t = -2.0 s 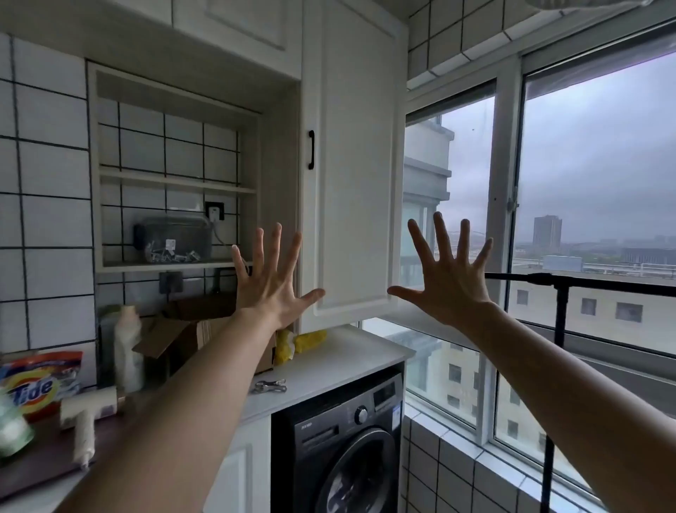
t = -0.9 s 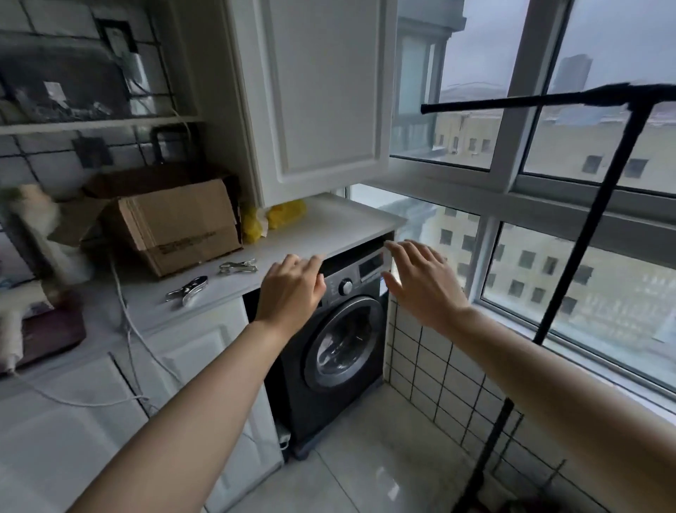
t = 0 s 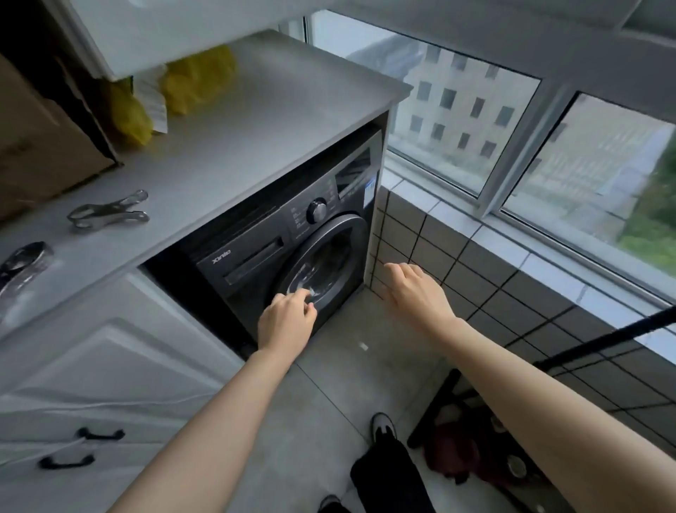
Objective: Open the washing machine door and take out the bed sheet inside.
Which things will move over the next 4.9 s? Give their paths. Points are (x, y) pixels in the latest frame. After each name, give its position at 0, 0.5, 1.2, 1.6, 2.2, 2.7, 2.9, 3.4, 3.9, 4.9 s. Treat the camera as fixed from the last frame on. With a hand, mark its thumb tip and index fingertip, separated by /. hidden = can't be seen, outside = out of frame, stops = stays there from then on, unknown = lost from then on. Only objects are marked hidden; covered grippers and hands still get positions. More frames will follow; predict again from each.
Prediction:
round washing machine door: (320, 270) (320, 270) (309, 271) (310, 272) (326, 292) (340, 328) (341, 348) (315, 377) (295, 386) (262, 392)
left hand: (309, 300)/(310, 289) (334, 251)/(336, 251) (321, 234)/(327, 244) (320, 235)/(331, 240) (339, 259)/(346, 267) (340, 304)/(345, 310) (334, 326)/(335, 330) (310, 377)/(292, 368) (274, 402)/(265, 390) (322, 314)/(316, 307)
right hand: (384, 289)/(390, 271) (377, 242)/(378, 233) (347, 230)/(345, 211) (349, 231)/(345, 213) (373, 253)/(372, 245) (385, 317)/(387, 312) (380, 350)/(380, 350) (333, 413)/(329, 392) (289, 434)/(291, 411) (365, 327)/(364, 318)

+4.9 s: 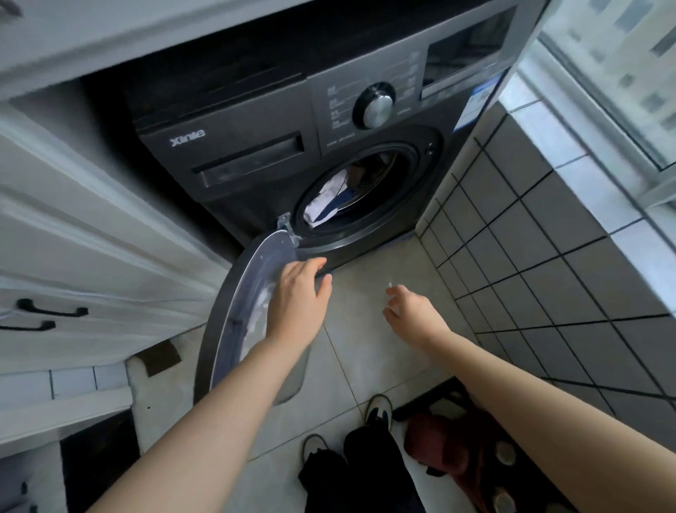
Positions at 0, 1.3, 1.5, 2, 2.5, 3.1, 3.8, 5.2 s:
pale pink bed sheet with navy trim: (330, 198) (322, 187) (320, 187) (333, 196) (340, 212) (335, 213) (340, 208) (337, 217)
left hand: (326, 275)/(322, 260) (319, 220)/(314, 206) (316, 218)/(314, 217) (334, 222)/(332, 220) (333, 247)/(324, 246) (331, 234)/(311, 245) (341, 236)/(345, 241) (340, 253)/(332, 246)
right hand: (385, 308)/(389, 293) (329, 193)/(346, 173) (327, 191)/(337, 174) (362, 199)/(355, 199) (373, 236)/(367, 233) (349, 198)/(368, 170) (367, 214)/(371, 221) (352, 209)/(368, 192)

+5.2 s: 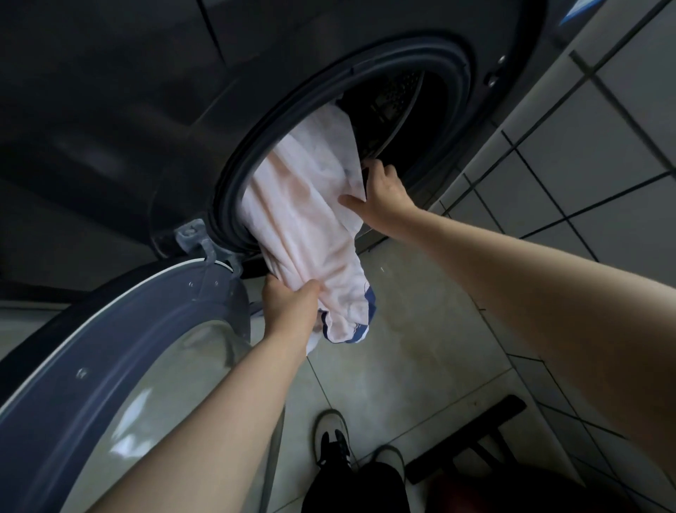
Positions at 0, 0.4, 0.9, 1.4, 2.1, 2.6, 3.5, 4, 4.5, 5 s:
pale pink bed sheet with navy trim: (312, 217) (308, 218) (315, 225) (312, 228) (319, 236) (344, 284) (341, 339) (323, 374) (310, 409) (350, 410)
left hand: (321, 286)/(306, 270) (320, 283)/(297, 267) (328, 281)/(307, 272) (325, 280)/(294, 269) (346, 325)/(338, 288) (318, 302)/(315, 319) (361, 329)/(351, 322) (366, 435)/(335, 385) outside/(340, 438) (329, 472)/(275, 397)
right hand: (341, 198)/(366, 165) (351, 161)/(351, 175) (365, 291)/(362, 283) (362, 269)/(359, 275) (292, 275)/(322, 206) (347, 316)/(362, 230) (364, 469)/(355, 384) (341, 305)/(388, 277) (275, 381)/(340, 308) (339, 338)/(396, 279)

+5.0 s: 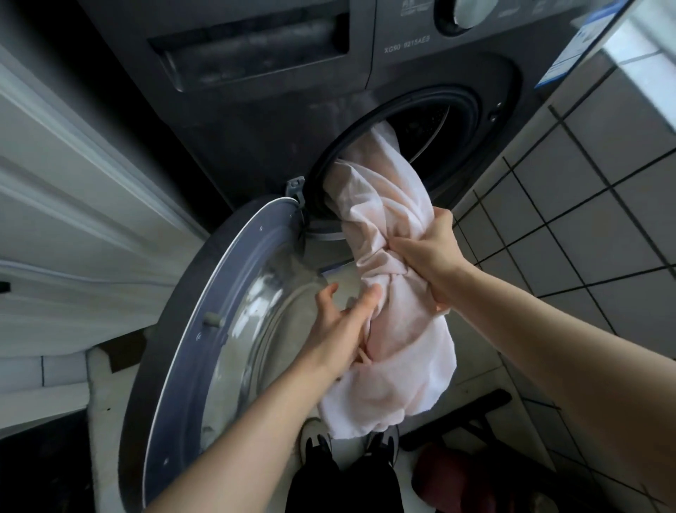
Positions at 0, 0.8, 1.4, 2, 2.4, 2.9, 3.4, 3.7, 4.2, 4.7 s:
pale pink bed sheet with navy trim: (389, 280) (376, 259) (347, 285) (336, 284) (349, 268) (375, 261) (359, 264) (345, 271) (323, 293) (311, 289)
left hand: (383, 285)/(342, 278) (418, 290)/(401, 271) (370, 331)/(332, 265) (319, 349)/(318, 283) (317, 329)/(321, 230) (342, 335)/(354, 292) (381, 330)/(351, 229) (334, 313)/(331, 268) (281, 333)/(285, 296) (264, 325)/(244, 303)
right hand: (387, 240)/(421, 216) (369, 218)/(418, 177) (364, 317)/(298, 258) (353, 271)/(346, 259) (385, 269)/(388, 257) (427, 263)/(401, 214) (374, 297)/(361, 253) (341, 308)/(351, 242) (341, 310)/(295, 264) (343, 279)/(335, 269)

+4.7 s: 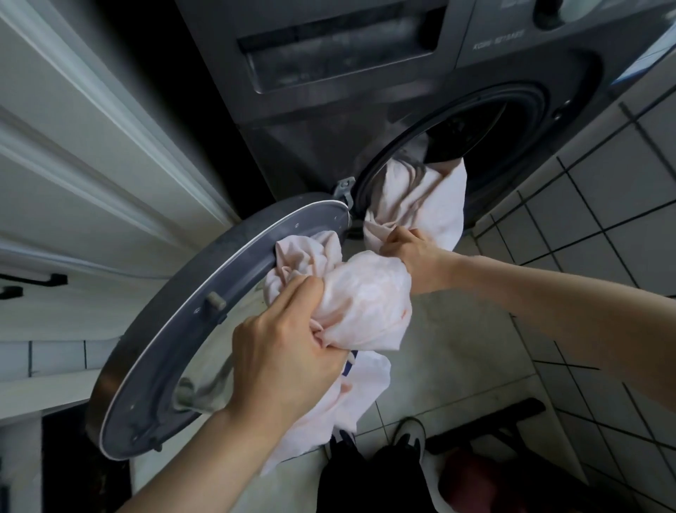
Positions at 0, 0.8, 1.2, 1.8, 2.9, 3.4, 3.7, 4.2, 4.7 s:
pale pink bed sheet with navy trim: (364, 296) (419, 279) (406, 269) (392, 294) (384, 286) (381, 277) (376, 309) (363, 312) (344, 328)
left hand: (327, 336)/(317, 317) (427, 318)/(404, 232) (428, 289)/(385, 200) (376, 358)/(375, 317) (335, 346)/(331, 320) (316, 335)/(309, 327) (304, 345)/(304, 326) (337, 340)/(342, 286) (378, 386)/(314, 262)
right hand: (390, 284)/(381, 273) (465, 244)/(446, 222) (426, 284)/(411, 244) (407, 288)/(364, 254) (442, 256)/(417, 231) (455, 224)/(402, 212) (446, 274)/(398, 292) (415, 290)/(378, 274) (356, 320)/(348, 296)

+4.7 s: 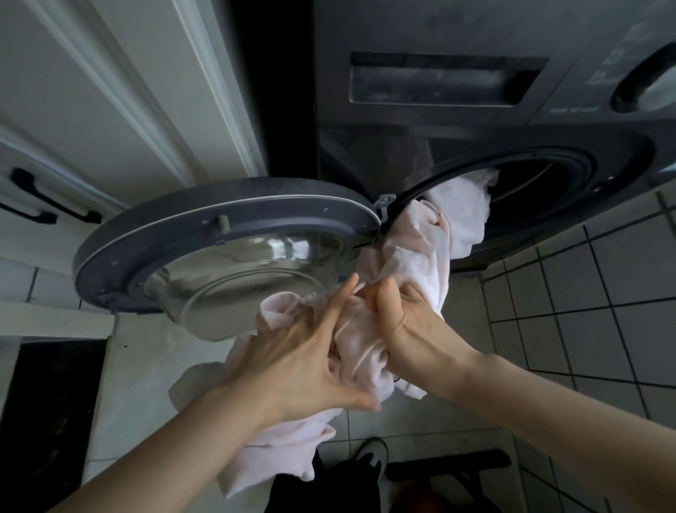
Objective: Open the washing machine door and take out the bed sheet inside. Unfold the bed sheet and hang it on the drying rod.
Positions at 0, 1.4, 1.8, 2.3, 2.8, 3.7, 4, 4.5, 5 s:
pale pink bed sheet with navy trim: (364, 333) (342, 322) (376, 293) (539, 158) hidden hidden hidden hidden hidden
left hand: (384, 395)/(354, 265) (316, 360)/(297, 315) (322, 342)/(301, 271) (323, 226)/outside unknown
right hand: (376, 329)/(374, 305) (389, 283)/(385, 277) (462, 271)/(470, 251) outside unknown

